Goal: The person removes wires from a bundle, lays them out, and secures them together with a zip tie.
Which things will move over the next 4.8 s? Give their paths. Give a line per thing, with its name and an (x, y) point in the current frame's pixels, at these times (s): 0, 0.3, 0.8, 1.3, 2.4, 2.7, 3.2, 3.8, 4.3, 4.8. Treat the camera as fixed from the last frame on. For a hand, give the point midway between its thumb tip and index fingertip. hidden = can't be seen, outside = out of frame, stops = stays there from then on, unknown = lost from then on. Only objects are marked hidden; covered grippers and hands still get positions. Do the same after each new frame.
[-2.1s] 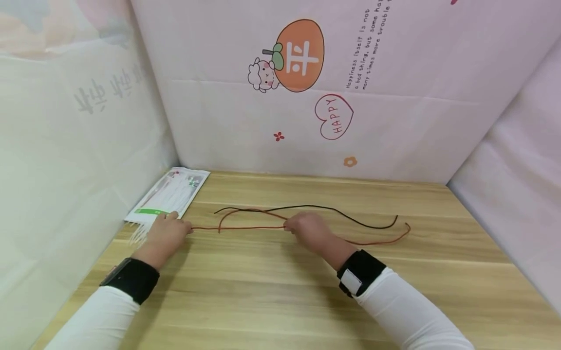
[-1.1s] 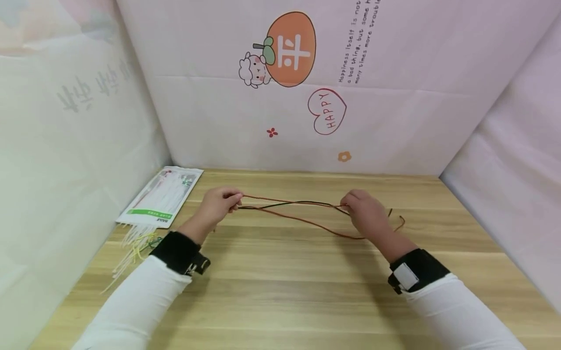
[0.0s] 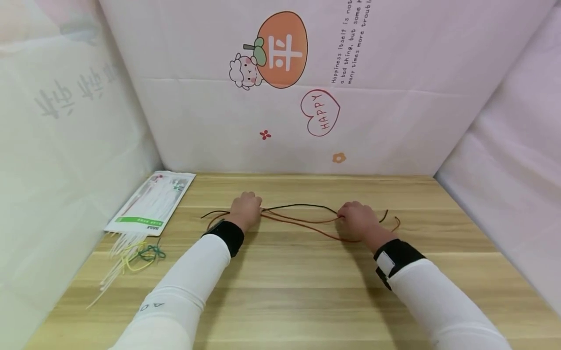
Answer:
green wire: (151, 253) (151, 253) (152, 252) (152, 252) (230, 222) (272, 232) (285, 230) (290, 232) (285, 236) (288, 239)
yellow wire: (137, 259) (137, 259) hidden hidden (227, 220) (270, 233) (282, 231) (285, 230) hidden hidden
left hand: (265, 208) (267, 200) (194, 223) (166, 248) (244, 220) (278, 237) (289, 238) (292, 237) (299, 239) (283, 240)
right hand: (343, 218) (336, 210) (340, 232) (333, 236) (302, 227) (287, 233) (301, 234) (317, 227) (306, 242) (316, 231)

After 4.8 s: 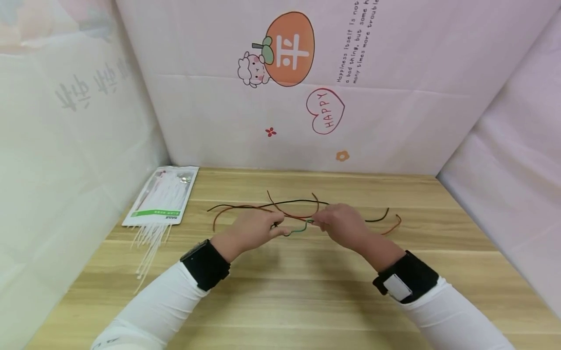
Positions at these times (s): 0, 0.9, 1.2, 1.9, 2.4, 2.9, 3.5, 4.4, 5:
green wire: (293, 231) (278, 218) (279, 232) (278, 221) (279, 220) (280, 223) (297, 221) (288, 223) (265, 224)
yellow wire: hidden (236, 248) (227, 252) hidden hidden (170, 239) (164, 236) stops
left hand: (288, 233) (271, 214) (268, 234) (202, 231) (181, 222) (196, 209) (299, 226) (297, 227) (315, 231)
right hand: (319, 226) (334, 215) (339, 211) (336, 218) (338, 219) (339, 218) (342, 217) (337, 220) (328, 228)

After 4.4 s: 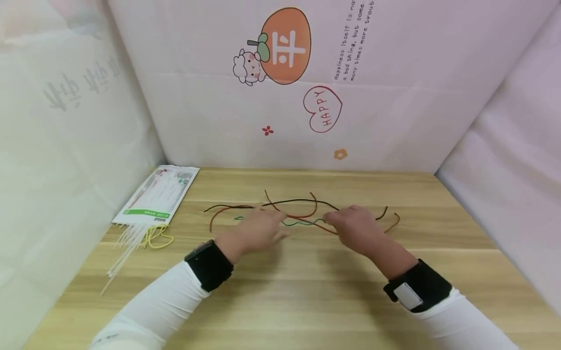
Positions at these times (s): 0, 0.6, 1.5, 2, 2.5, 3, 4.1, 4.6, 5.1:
green wire: (285, 224) (261, 225) (297, 228) (295, 232) (292, 225) (291, 229) (296, 208) (298, 217) (293, 219)
left hand: (294, 227) (312, 231) (297, 233) (293, 239) (293, 232) (286, 243) (276, 209) (273, 219) (266, 222)
right hand: (334, 220) (326, 228) (348, 216) (346, 211) (339, 220) (346, 212) (353, 211) (359, 207) (359, 211)

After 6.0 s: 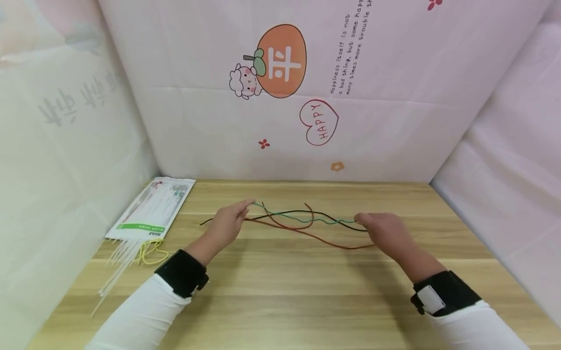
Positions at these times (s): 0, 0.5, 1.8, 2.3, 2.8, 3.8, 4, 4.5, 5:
green wire: (300, 220) (293, 230) stops
yellow wire: (152, 253) (152, 253) hidden (157, 262) (197, 250) (286, 222) (285, 221) (285, 226) (284, 248)
left hand: (256, 209) (242, 229) (187, 230) (157, 250) (155, 233) (301, 223) (297, 219) (299, 224) (296, 232)
right hand: (365, 222) (363, 227) (354, 240) (362, 248) (358, 245) (298, 223) (297, 222) (299, 224) (300, 232)

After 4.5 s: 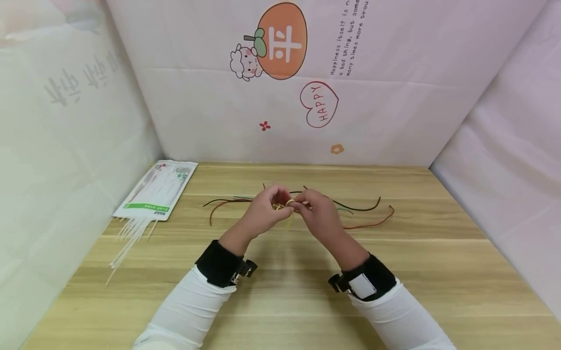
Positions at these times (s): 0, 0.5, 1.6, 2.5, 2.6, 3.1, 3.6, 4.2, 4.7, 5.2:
yellow wire: (285, 205) (284, 225) (287, 218) (287, 222) (280, 224) (277, 210) (280, 212) (276, 200) (281, 206) (283, 203)
left hand: (298, 204) (296, 211) (292, 201) (283, 225) (281, 224) (277, 203) (275, 220) (277, 204) (265, 206) (275, 214)
right hand: (298, 204) (300, 211) (304, 219) (308, 220) (309, 219) (320, 208) (325, 212) (328, 213) (332, 212) (341, 207)

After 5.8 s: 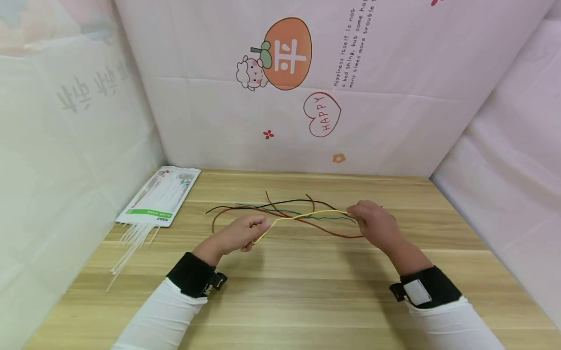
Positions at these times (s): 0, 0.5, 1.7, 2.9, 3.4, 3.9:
yellow wire: (295, 217) (296, 210) (298, 205) (300, 203) (293, 210) (282, 209)
left hand: (268, 228) (259, 221) (246, 221) (252, 201) (241, 200) (166, 214)
right hand: (355, 215) (363, 214) (369, 210) (358, 211) (355, 209) (350, 231)

